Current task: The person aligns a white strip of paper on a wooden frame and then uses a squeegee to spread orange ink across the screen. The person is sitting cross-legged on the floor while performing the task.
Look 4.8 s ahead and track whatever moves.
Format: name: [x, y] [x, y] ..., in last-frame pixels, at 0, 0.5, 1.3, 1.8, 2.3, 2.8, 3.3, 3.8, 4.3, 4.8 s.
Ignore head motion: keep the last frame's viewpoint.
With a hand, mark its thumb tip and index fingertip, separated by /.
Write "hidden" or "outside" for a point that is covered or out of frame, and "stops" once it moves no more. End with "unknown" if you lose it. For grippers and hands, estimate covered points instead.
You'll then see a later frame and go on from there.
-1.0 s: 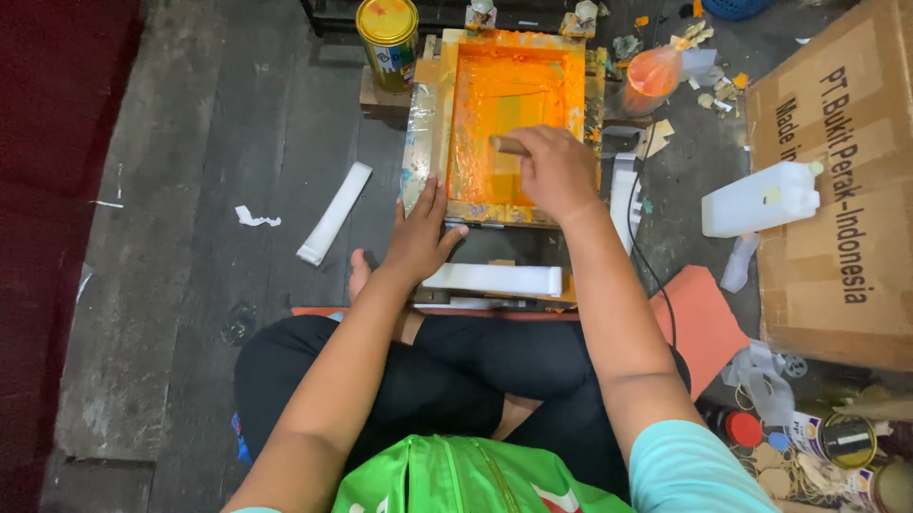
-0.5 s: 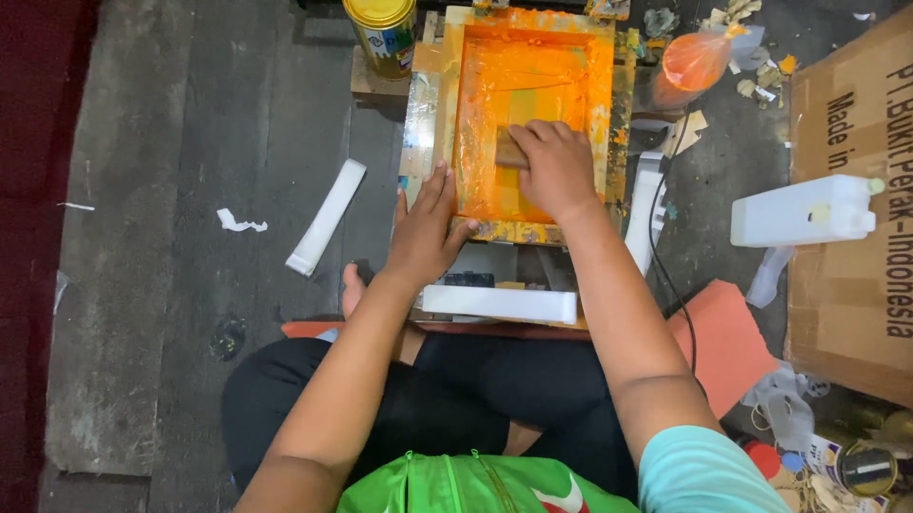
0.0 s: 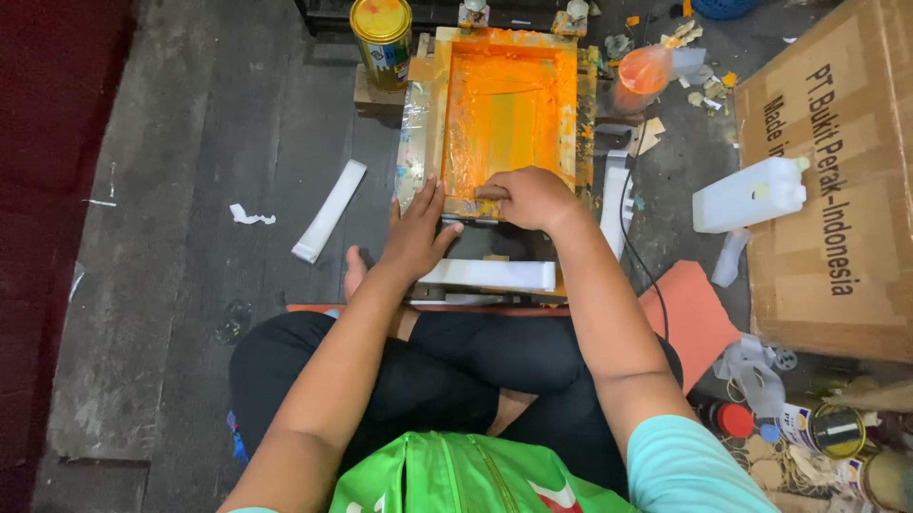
wooden squeegee: [498, 192] [499, 132] [499, 194] [496, 146] [494, 178] [549, 191] [551, 201] [550, 202] [546, 201] [559, 184]
left hand: [463, 223]/[442, 183] [466, 206]/[444, 165] [458, 229]/[442, 191] [467, 212]/[446, 172] [468, 207]/[444, 166] [468, 240]/[442, 194] [444, 236]/[438, 209] [427, 226]/[416, 214] stops
right hand: [499, 202]/[487, 189] [515, 145]/[495, 122] [499, 202]/[486, 187] [506, 159]/[489, 139] [493, 189]/[482, 174] [557, 210]/[543, 174] [546, 228]/[541, 187] [536, 222]/[540, 185] [531, 224]/[539, 185] [535, 206]/[548, 172]

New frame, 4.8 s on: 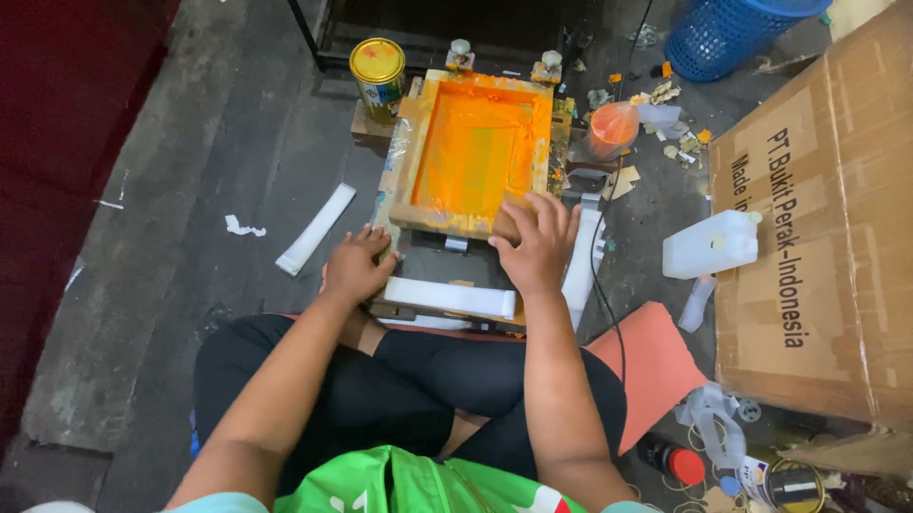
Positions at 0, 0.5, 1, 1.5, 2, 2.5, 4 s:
wooden squeegee: [515, 219] [533, 192] [532, 192] [521, 206] [506, 215] [493, 215] [493, 215]
wooden screen frame with orange ink: [475, 154] [481, 142] [479, 142] [476, 151] [469, 158] [457, 152] [457, 152]
translucent white paper strip: [456, 242] [456, 242] [457, 230] [427, 249] [424, 239] [445, 228] [476, 257]
left hand: [394, 253]/[390, 233] [461, 258]/[468, 230] [449, 260]/[447, 256] [359, 243]/[374, 245] [342, 237]/[360, 235] [377, 226]/[392, 221] [423, 260]/[422, 265]
right hand: [494, 238]/[504, 208] [499, 220]/[511, 200] [499, 219]/[511, 199] [495, 233]/[499, 209] [490, 254]/[487, 219] [452, 260]/[456, 241] [432, 259]/[424, 248]

